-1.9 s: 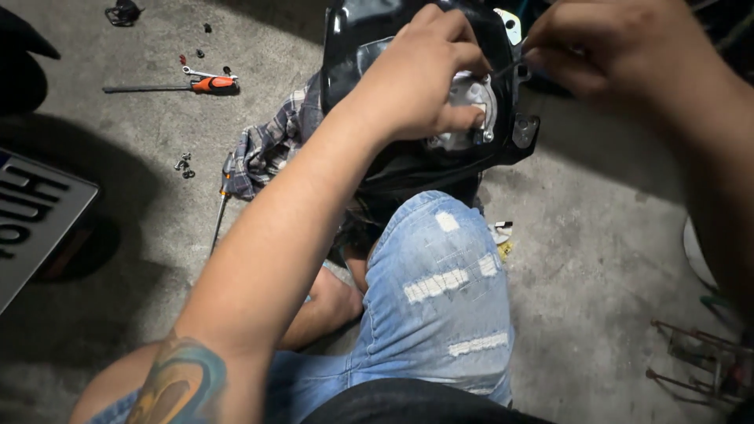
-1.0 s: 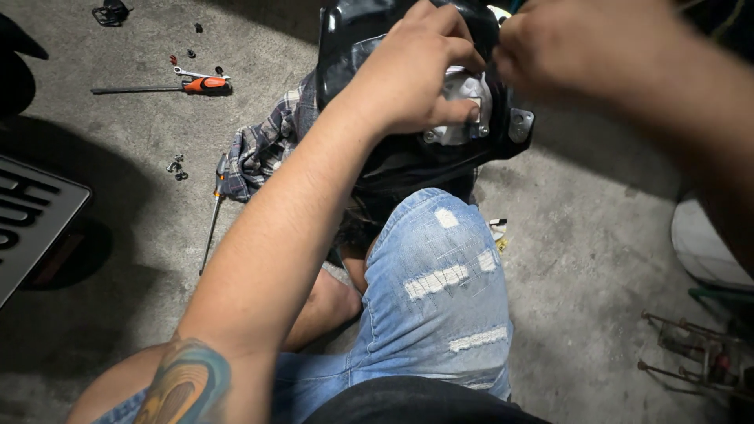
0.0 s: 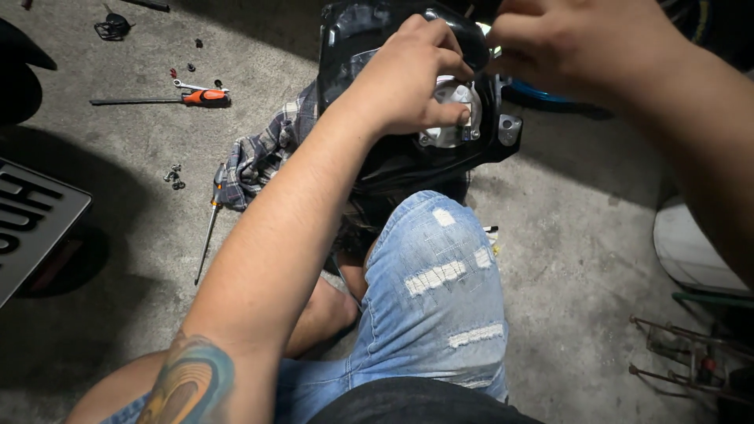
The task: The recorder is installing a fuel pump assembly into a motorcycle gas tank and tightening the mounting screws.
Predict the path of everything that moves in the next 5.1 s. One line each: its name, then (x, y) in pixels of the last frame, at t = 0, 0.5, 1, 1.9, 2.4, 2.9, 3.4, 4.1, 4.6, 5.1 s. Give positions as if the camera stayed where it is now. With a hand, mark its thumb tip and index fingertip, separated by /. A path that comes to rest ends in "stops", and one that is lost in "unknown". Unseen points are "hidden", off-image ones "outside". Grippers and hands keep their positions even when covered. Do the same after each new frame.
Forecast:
metal hex key: (489, 61) (471, 61) (464, 33) (428, 72) (422, 43) (419, 32) (413, 31) (414, 34) (415, 29) (435, 122)
left hand: (461, 116)/(467, 76) (458, 115)/(460, 74) (434, 117)/(415, 80) (421, 95)/(416, 84) (423, 91)/(417, 77) (390, 83)/(408, 60) (395, 77)/(400, 43) stops
right hand: (496, 75)/(499, 44) (479, 56)/(478, 62) (475, 50)/(475, 50) (434, 69)/(441, 59) (428, 68)/(444, 60) (418, 51)/(437, 52) (441, 78)/(444, 60) (462, 67)/(436, 63) (416, 55)/(431, 55) (446, 105)/(475, 88)

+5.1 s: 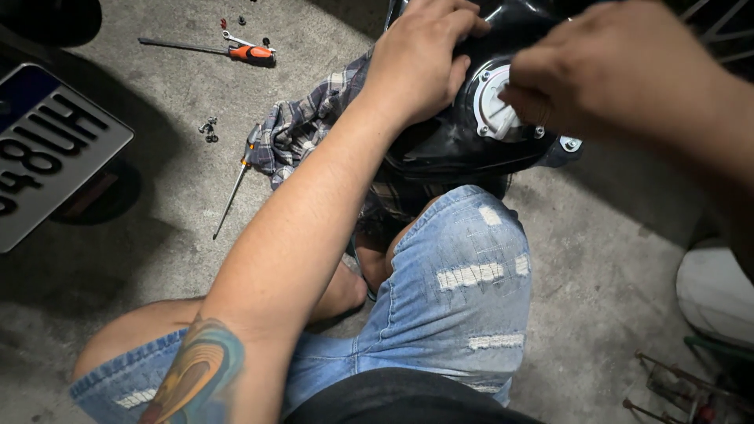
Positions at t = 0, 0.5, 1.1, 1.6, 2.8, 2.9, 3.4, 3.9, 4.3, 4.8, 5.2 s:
metal hex key: (500, 111) (492, 123) (494, 124) (490, 123) (503, 121) (498, 125) (508, 121) (502, 123) (502, 127) (504, 123) (499, 117)
left hand: (464, 60)/(478, 26) (464, 60)/(478, 26) (465, 64)/(478, 26) (476, 112)/(476, 22) (472, 100)/(482, 17) (468, 95)/(483, 17) (471, 96)/(491, 15) (471, 99)/(491, 19) (469, 100)/(492, 20) (471, 97)/(491, 21) (472, 93)/(487, 12)
right hand: (516, 95)/(552, 82) (506, 112)/(540, 97) (506, 101)/(510, 109) (499, 120)/(514, 127) (518, 138)/(527, 101) (533, 148)/(516, 111) (526, 114)/(536, 82) (513, 113)/(531, 113) (559, 128)/(518, 111) (512, 100)/(527, 114) (505, 119)/(511, 115)

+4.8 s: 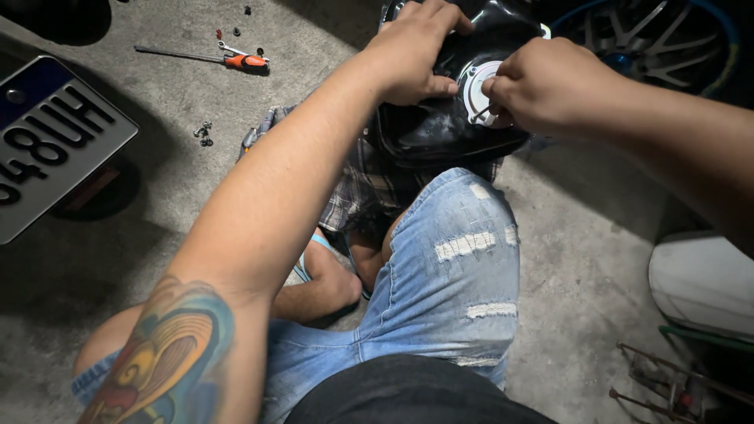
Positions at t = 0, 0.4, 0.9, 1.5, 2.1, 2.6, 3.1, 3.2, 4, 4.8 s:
metal hex key: (481, 112) (476, 103) (531, 117) (520, 109) (517, 94) (519, 101) (523, 114) (526, 109) (516, 112) (524, 63)
left hand: (451, 92)/(466, 24) (453, 88)/(463, 16) (469, 104)/(479, 20) (467, 105)/(476, 18) (463, 105)/(470, 19) (464, 105)/(471, 20) (466, 104)/(473, 21) (467, 103)/(474, 20) (465, 107)/(474, 19) (468, 110)/(477, 19)
right hand: (487, 90)/(501, 104) (481, 105)/(486, 102) (552, 124)/(547, 114) (561, 102)/(534, 96) (552, 83)/(520, 89) (546, 101)/(520, 90) (530, 115)/(559, 100) (530, 115)/(557, 92) (562, 110)/(527, 104) (546, 61)/(539, 52)

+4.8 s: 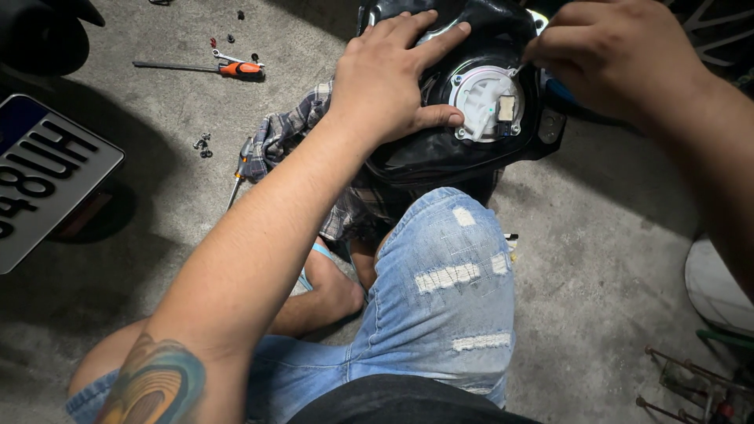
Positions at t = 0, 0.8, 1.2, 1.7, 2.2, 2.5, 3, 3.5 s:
metal hex key: (521, 66) (517, 64) (522, 71) (533, 70) (517, 70) (519, 64) (455, 68) (452, 66)
left hand: (459, 123)/(463, 21) (461, 123)/(464, 22) (461, 123)/(467, 23) (461, 124)/(466, 23) (457, 127)/(450, 15) (462, 126)/(433, 3) stops
right hand: (546, 63)/(537, 53) (560, 63)/(529, 63) (536, 64)/(549, 30) (530, 77)/(573, 71) (565, 61)/(537, 53) (552, 65)/(532, 45) (480, 67)/(468, 57) (472, 64)/(463, 56)

